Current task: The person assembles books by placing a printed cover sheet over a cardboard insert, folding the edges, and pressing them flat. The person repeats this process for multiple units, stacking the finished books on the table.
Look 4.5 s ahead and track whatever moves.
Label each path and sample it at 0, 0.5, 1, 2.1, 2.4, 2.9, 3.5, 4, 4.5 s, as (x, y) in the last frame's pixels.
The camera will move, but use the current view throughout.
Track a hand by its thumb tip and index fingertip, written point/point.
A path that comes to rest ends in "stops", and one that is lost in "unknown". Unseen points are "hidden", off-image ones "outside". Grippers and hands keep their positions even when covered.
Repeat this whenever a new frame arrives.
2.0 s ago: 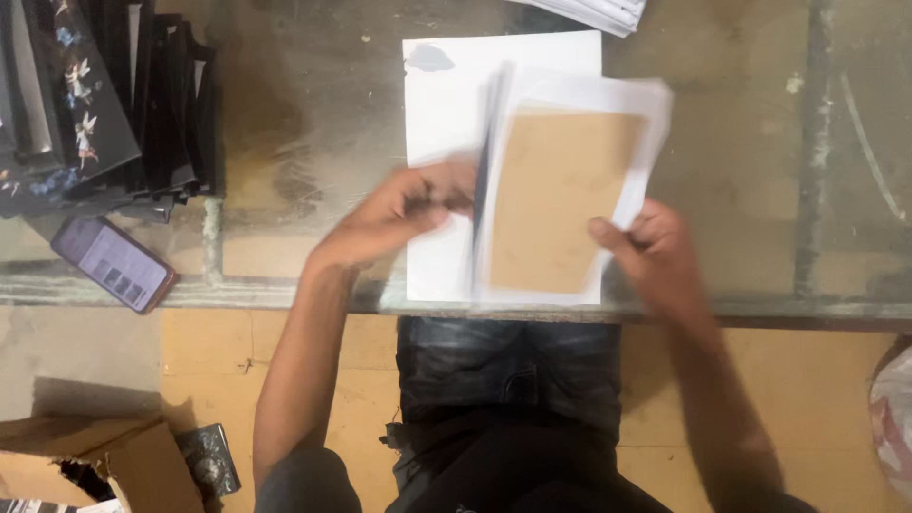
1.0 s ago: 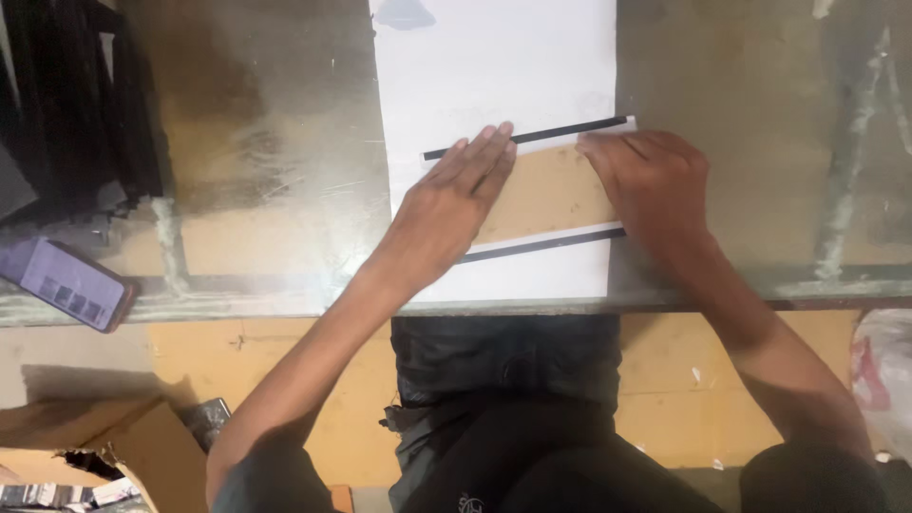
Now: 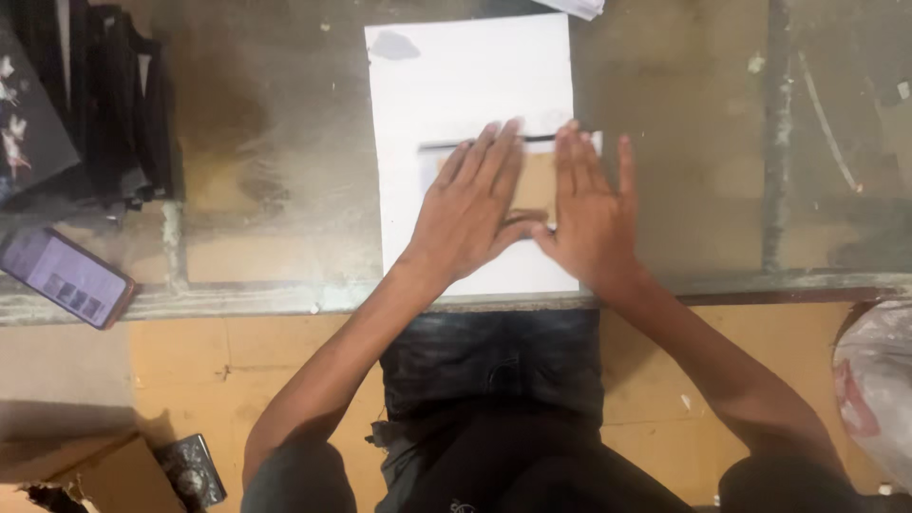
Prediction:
cardboard insert with printed cover sheet: (522, 187) (500, 190) (485, 181) (491, 231) (489, 228) (491, 211) (485, 241) (470, 241) (469, 233)
left hand: (534, 220)/(500, 147) (487, 195)/(433, 136) (447, 172)/(428, 186) (435, 137)/(469, 168) (440, 138)/(472, 155) (442, 150)/(451, 142) (459, 207)/(471, 170) (440, 185)/(455, 168) (511, 114)/(534, 48)
right hand: (521, 212)/(566, 130) (521, 219)/(603, 128) (507, 210)/(608, 111) (562, 145)/(532, 154) (544, 142)/(521, 152) (524, 154)/(517, 125) (498, 227)/(485, 138) (477, 223)/(462, 170) (475, 215)/(487, 174)

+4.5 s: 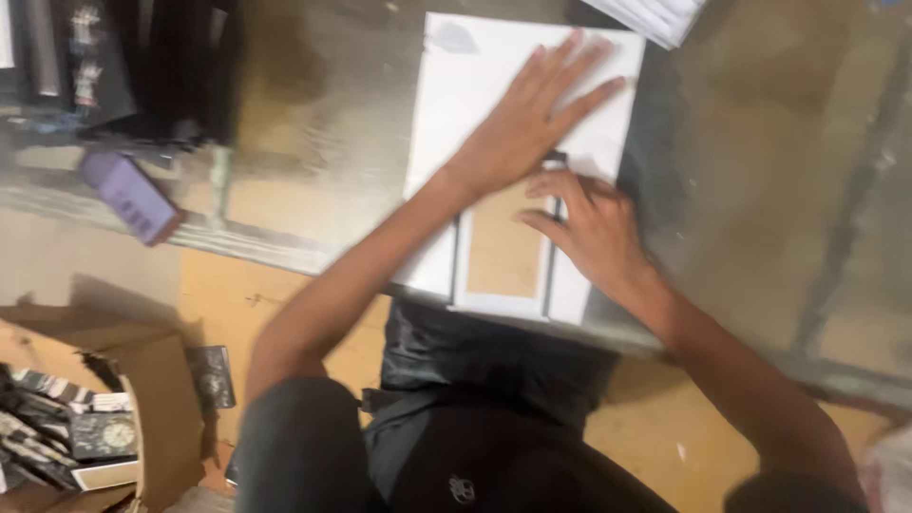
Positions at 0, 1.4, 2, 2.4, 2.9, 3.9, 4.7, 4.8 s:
cardboard insert with printed cover sheet: (509, 237) (663, 25) (567, 193) (553, 200) (554, 209) (543, 212) (529, 220) (530, 211)
left hand: (574, 128)/(613, 67) (527, 89)/(535, 22) (520, 92)/(561, 112) (503, 98)/(540, 125) (522, 111)/(540, 132) (503, 146)/(507, 136) (507, 194)/(520, 159) (508, 187)/(523, 156)
right hand: (519, 220)/(539, 183) (669, 137)/(744, 75) (665, 100)/(622, 108) (630, 106)/(612, 108) (627, 124)/(604, 116) (583, 156)/(583, 130) (541, 203)/(529, 142) (540, 200)/(532, 145)

